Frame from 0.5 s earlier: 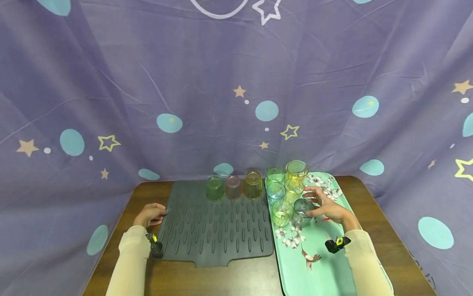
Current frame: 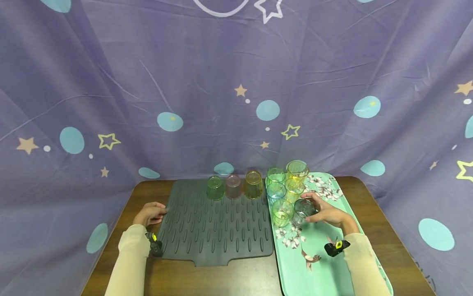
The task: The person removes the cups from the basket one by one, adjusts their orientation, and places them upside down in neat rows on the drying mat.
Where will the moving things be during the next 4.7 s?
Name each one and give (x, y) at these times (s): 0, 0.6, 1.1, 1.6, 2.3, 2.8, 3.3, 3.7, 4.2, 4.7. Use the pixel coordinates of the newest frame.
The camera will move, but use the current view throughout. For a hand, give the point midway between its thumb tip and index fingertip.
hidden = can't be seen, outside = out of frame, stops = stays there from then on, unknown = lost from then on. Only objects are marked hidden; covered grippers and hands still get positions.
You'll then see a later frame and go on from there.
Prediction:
dark gray glass cup: (303, 212) (303, 214) (304, 214) (307, 208) (322, 175) (285, 161) (247, 177) (245, 190) (249, 200) (250, 202)
right hand: (298, 209) (296, 214) (297, 214) (305, 206) (319, 172) (278, 156) (243, 178) (241, 192) (242, 196) (239, 199)

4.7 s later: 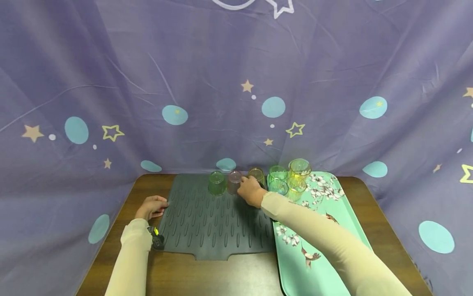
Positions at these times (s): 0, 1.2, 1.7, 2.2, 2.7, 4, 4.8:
right hand: (241, 195) (242, 200) (241, 199) (258, 186) (285, 193) (282, 210) (282, 210)

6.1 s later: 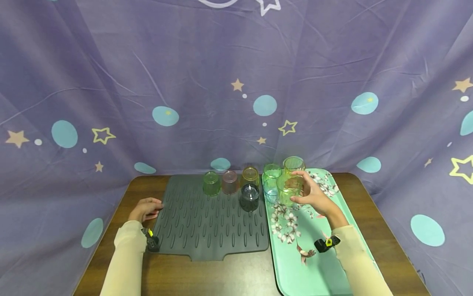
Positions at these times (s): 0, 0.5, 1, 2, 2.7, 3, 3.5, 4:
light green glass cup: (290, 189) (280, 176) (253, 176) (224, 191) (225, 195) (228, 197) stops
right hand: (286, 186) (275, 174) (243, 176) (217, 194) (216, 196) (215, 195) (215, 199) (216, 201)

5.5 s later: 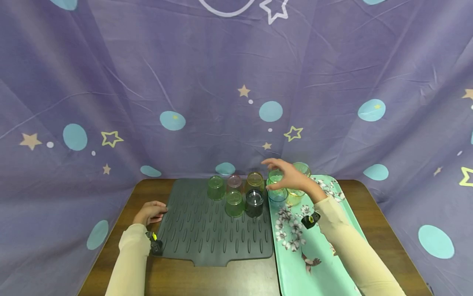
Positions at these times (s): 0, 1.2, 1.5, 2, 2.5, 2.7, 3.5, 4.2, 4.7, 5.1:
pale yellow glass cup: (295, 194) (295, 194) (295, 194) (295, 193) (296, 193) (297, 194) (301, 195) (304, 194) stops
right hand: (258, 176) (296, 188) (295, 190) (293, 192) (292, 191) (293, 191) (296, 193) (300, 193) (301, 196) (301, 190)

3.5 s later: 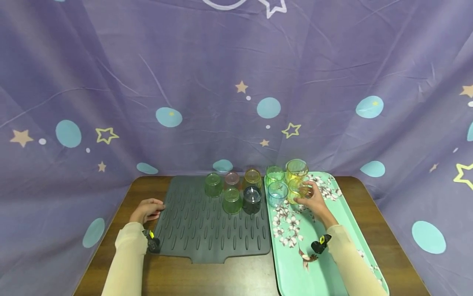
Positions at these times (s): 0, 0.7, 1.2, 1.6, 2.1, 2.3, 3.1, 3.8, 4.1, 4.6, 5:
pale yellow glass cup: (299, 192) (302, 191) (303, 193) (303, 190) (288, 175) (281, 170) (255, 165) (216, 178) (207, 182) (203, 195) (205, 200)
right hand: (294, 190) (298, 190) (298, 193) (299, 188) (286, 172) (279, 165) (252, 159) (207, 177) (200, 184) (196, 195) (196, 201)

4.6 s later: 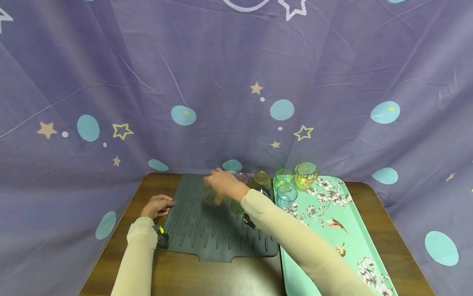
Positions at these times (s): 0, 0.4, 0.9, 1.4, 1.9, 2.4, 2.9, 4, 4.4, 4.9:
pale yellow glass cup: (213, 193) (215, 198) (219, 201) stops
right hand: (206, 194) (205, 199) (209, 204) (209, 204) (209, 203) (205, 199) (207, 201) (282, 165) (292, 179) (293, 189)

